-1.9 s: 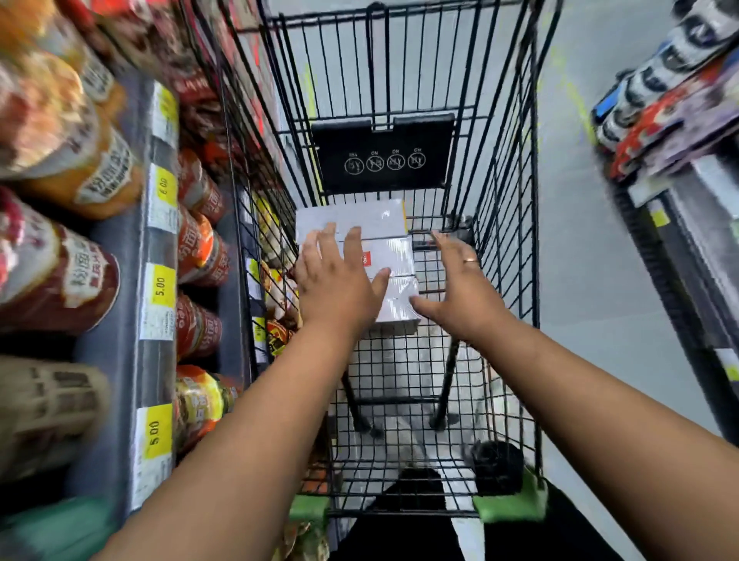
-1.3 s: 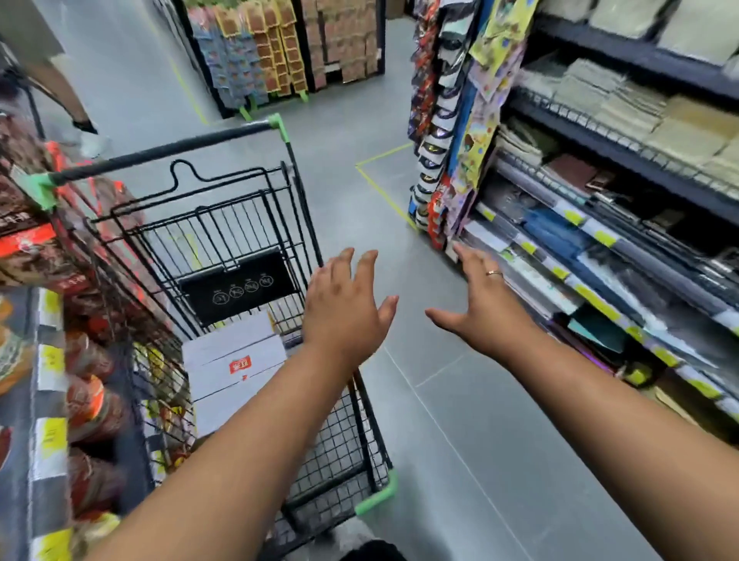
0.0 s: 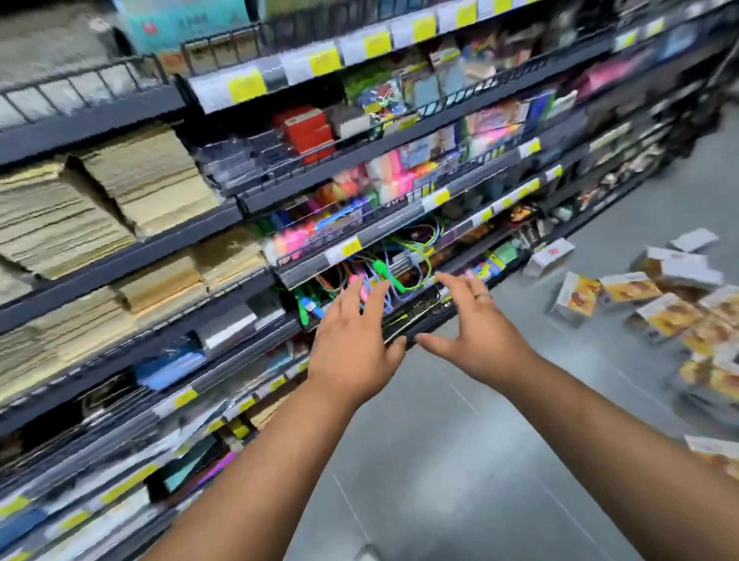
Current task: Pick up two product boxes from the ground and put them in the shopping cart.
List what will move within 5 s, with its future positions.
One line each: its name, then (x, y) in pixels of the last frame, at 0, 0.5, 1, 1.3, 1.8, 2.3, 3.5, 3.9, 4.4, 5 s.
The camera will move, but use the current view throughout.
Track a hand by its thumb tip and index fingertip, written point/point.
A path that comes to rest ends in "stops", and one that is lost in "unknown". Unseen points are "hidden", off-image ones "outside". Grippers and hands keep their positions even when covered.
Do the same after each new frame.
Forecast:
yellow and white snack box: (724, 304) (724, 304) (724, 304) (724, 304) (724, 304) (724, 304) outside outside outside outside
left hand: (411, 332)/(389, 274) (578, 287)/(575, 229) (736, 249)/outside outside outside outside outside/(733, 358) outside outside outside
right hand: (421, 336)/(440, 270) (599, 299)/(646, 256) outside outside outside outside outside outside outside outside

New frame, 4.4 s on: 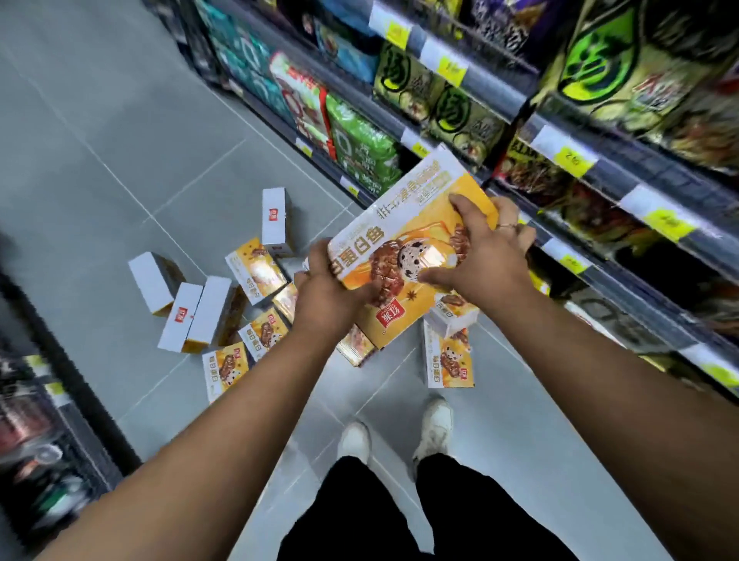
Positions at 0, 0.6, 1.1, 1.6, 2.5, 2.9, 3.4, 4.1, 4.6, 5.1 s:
yellow and white snack box: (410, 246) (705, 319) outside hidden hidden hidden hidden hidden hidden outside
left hand: (387, 284)/(338, 240) (626, 351)/(598, 205) outside unknown
right hand: (421, 273)/(458, 192) outside unknown

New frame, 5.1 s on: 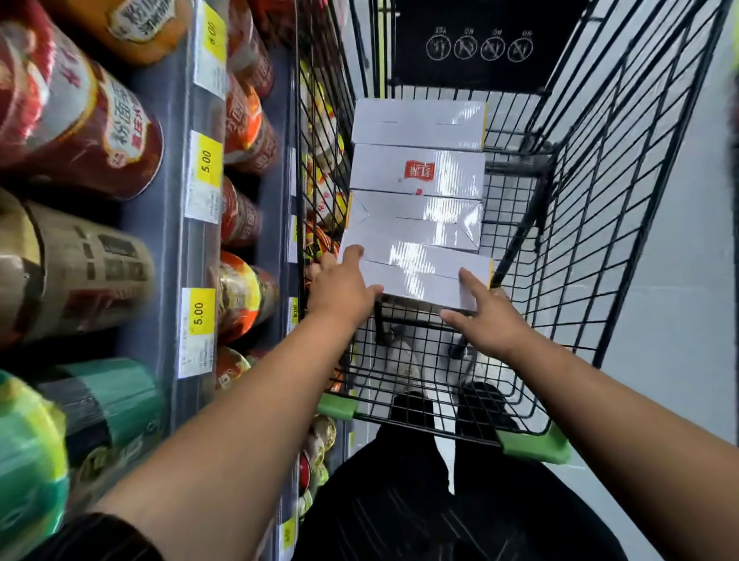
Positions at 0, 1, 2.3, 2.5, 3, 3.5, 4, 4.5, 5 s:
left hand: (379, 280)/(358, 247) (388, 283)/(362, 245) outside unknown
right hand: (442, 307)/(464, 262) (442, 306)/(462, 261) outside outside unknown

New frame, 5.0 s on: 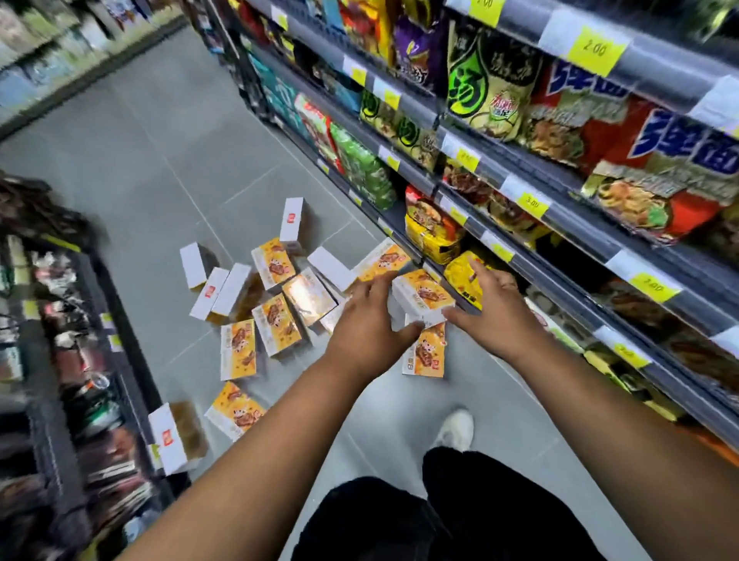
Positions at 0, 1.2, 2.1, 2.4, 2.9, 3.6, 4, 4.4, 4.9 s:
yellow and white snack box: (423, 296) (426, 294) (422, 308) (432, 304) (480, 309) outside outside hidden hidden
left hand: (422, 320)/(396, 268) (419, 312)/(411, 293) (409, 316)/(409, 298) (410, 308)/(415, 288) (437, 312)/(460, 284) outside unknown
right hand: (442, 308)/(473, 258) (426, 309)/(451, 298) (413, 312)/(433, 299) (415, 310)/(439, 299) (446, 321)/(489, 314) outside unknown

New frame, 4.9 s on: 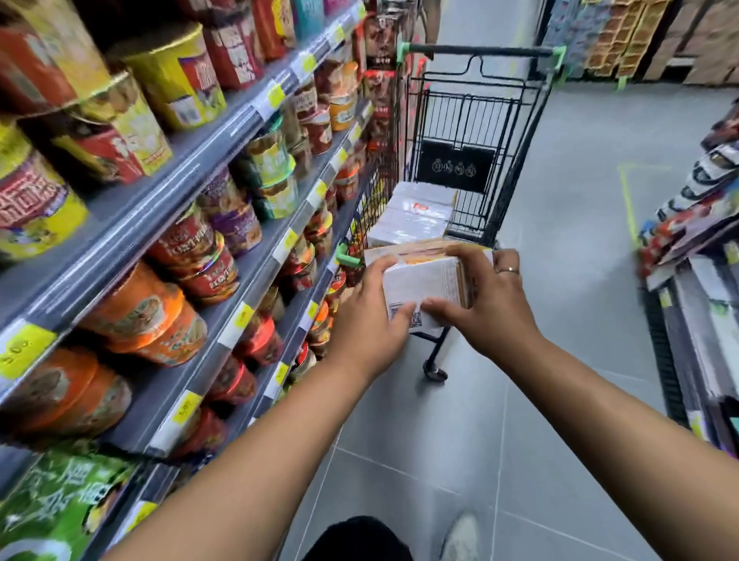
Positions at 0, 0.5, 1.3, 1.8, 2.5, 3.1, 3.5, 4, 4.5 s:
yellow and white snack box: (425, 281) (423, 164) (473, 136) (450, 159) (427, 186) (429, 187) (431, 190) (428, 159) (428, 147)
left hand: (410, 299)/(393, 254) (412, 197)/(404, 169) (461, 172)/(452, 155) (439, 192)/(432, 178) (421, 222)/(418, 213) (416, 201)/(413, 182) (417, 199)/(416, 179) (411, 177)/(399, 167) (410, 171)/(398, 164)
right hand: (425, 298)/(447, 246) (424, 198)/(443, 165) (468, 168)/(481, 145) (449, 190)/(460, 174) (439, 229)/(447, 215) (441, 223)/(466, 219) (441, 221)/(458, 221) (451, 179)/(465, 166) (455, 162)/(463, 152)

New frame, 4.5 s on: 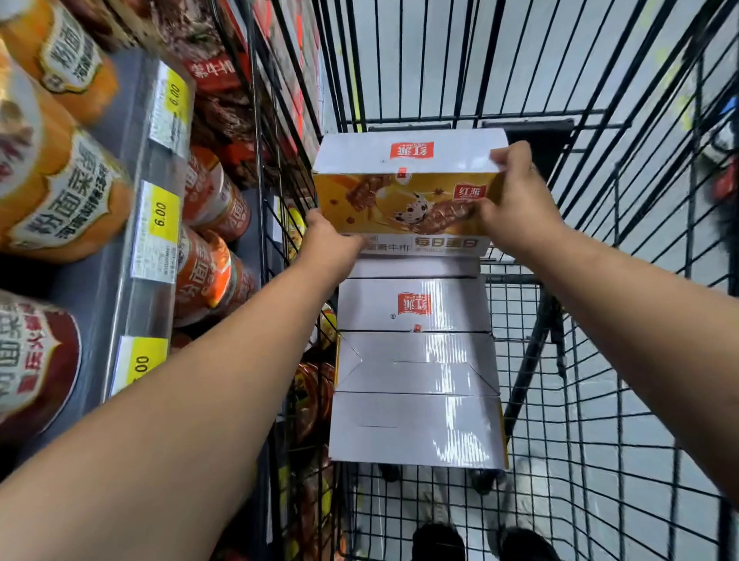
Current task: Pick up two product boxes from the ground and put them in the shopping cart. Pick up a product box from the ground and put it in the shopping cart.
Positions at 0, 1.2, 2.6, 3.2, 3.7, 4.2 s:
yellow and white snack box: (410, 191) (552, 272) hidden hidden hidden hidden
left hand: (365, 234)/(323, 211) outside unknown
right hand: (484, 198)/(498, 158) outside unknown

